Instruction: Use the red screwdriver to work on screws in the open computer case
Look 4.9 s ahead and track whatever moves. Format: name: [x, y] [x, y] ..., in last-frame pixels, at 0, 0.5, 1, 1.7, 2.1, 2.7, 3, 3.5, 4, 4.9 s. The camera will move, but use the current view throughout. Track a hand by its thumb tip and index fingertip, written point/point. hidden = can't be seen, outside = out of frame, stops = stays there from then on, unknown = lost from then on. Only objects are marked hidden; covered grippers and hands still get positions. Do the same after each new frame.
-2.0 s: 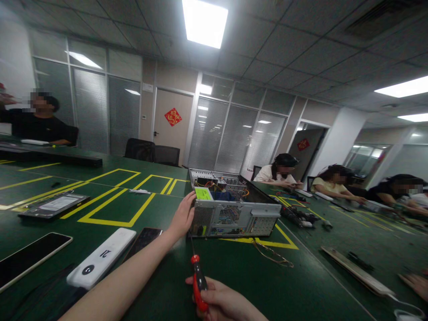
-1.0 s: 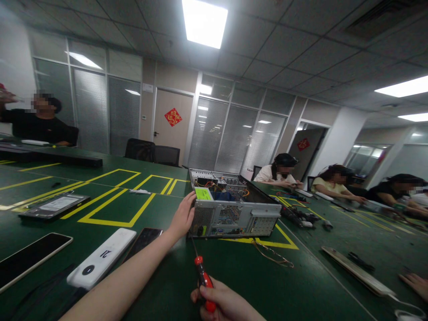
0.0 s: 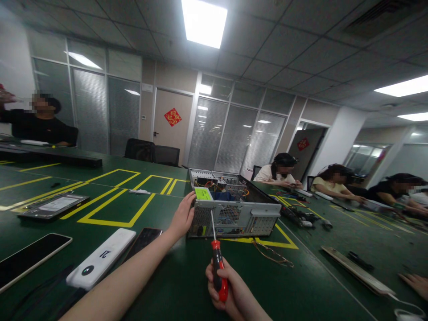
red and black screwdriver: [217, 255] [221, 253] [221, 252] [228, 250] stops
right hand: [217, 270]/[214, 264] [221, 262]/[217, 259] [221, 260]/[218, 259] [231, 244]/[224, 254] [230, 245]/[220, 251] [231, 246]/[220, 253] [228, 247]/[222, 254] [228, 248]/[223, 257] [229, 248]/[225, 255] [231, 245]/[222, 250]

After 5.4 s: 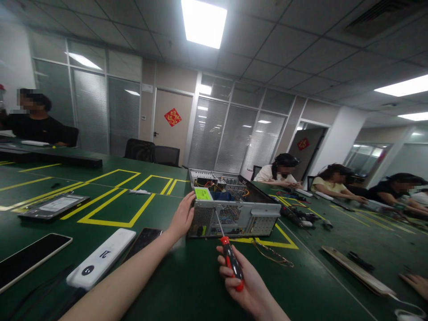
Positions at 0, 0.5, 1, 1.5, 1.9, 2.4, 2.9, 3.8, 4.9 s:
red and black screwdriver: [228, 250] [229, 250] [228, 249] [229, 249] [215, 267] [209, 271] [206, 272] stops
right hand: [231, 243]/[221, 247] [233, 244]/[226, 249] [231, 244]/[220, 247] [232, 243]/[222, 248] [217, 256]/[208, 269] [212, 262]/[203, 275] [203, 266]/[202, 275] [207, 263]/[200, 275] [206, 265]/[195, 277]

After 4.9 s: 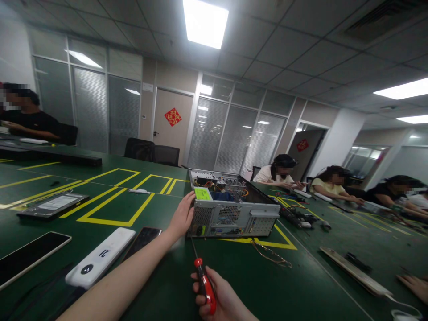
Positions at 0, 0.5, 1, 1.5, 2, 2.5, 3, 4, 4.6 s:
red and black screwdriver: [201, 273] [201, 273] [201, 273] [204, 272] [202, 271] [222, 254] [214, 251] [215, 248] [211, 244]
right hand: [205, 264]/[194, 276] [205, 263]/[193, 276] [204, 266]/[193, 277] [204, 265]/[199, 276] [206, 262]/[195, 272] [225, 248]/[216, 255] [217, 245]/[208, 249] [221, 246]/[211, 247] [223, 258]/[208, 241]

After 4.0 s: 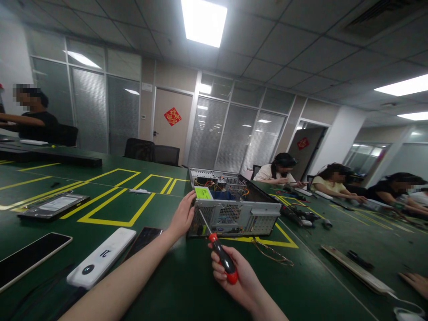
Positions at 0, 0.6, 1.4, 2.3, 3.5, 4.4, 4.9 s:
red and black screwdriver: [217, 247] [212, 243] [205, 248] [201, 249] [207, 245] [236, 266] [234, 264]
right hand: [222, 245]/[212, 246] [225, 257]/[209, 240] [219, 263]/[202, 246] [213, 275]/[197, 245] [215, 263]/[204, 248] [238, 261]/[233, 273] [235, 259]/[229, 270]

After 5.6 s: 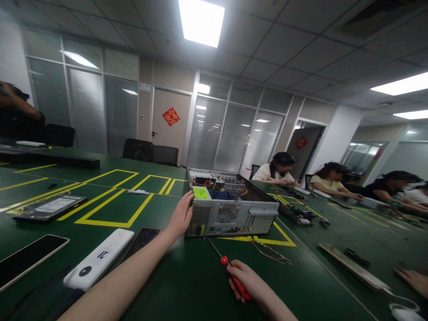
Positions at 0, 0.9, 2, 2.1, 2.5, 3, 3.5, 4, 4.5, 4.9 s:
red and black screwdriver: [228, 267] [220, 267] [220, 267] [218, 271] [219, 271] [217, 272] [220, 268] [214, 271] stops
right hand: [226, 265]/[225, 269] [221, 278]/[219, 266] [225, 266]/[220, 257] [222, 270]/[218, 256] [221, 262]/[215, 266] [228, 296]/[216, 268] [222, 286]/[216, 276] [226, 297]/[214, 275] [222, 283]/[219, 278] [228, 288]/[214, 270]

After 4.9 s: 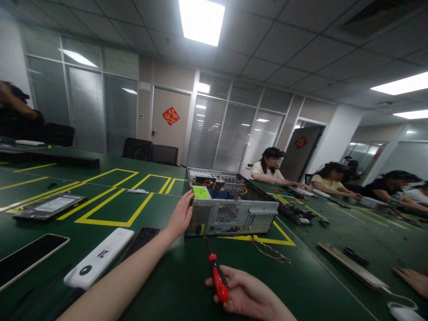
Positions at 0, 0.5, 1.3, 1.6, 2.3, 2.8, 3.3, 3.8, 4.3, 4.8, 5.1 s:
red and black screwdriver: [215, 267] [221, 266] [220, 269] [221, 270] [217, 275] [212, 254] [212, 249] [214, 244] [212, 245] [212, 246] [210, 248]
right hand: [228, 287]/[214, 269] [222, 269]/[219, 272] [221, 276]/[217, 259] [216, 282]/[220, 255] [225, 293]/[220, 257] [222, 268]/[211, 236] [218, 261]/[212, 230] [216, 238]/[210, 244] [214, 242]/[211, 249] [212, 244]/[210, 252] [214, 241]/[202, 246]

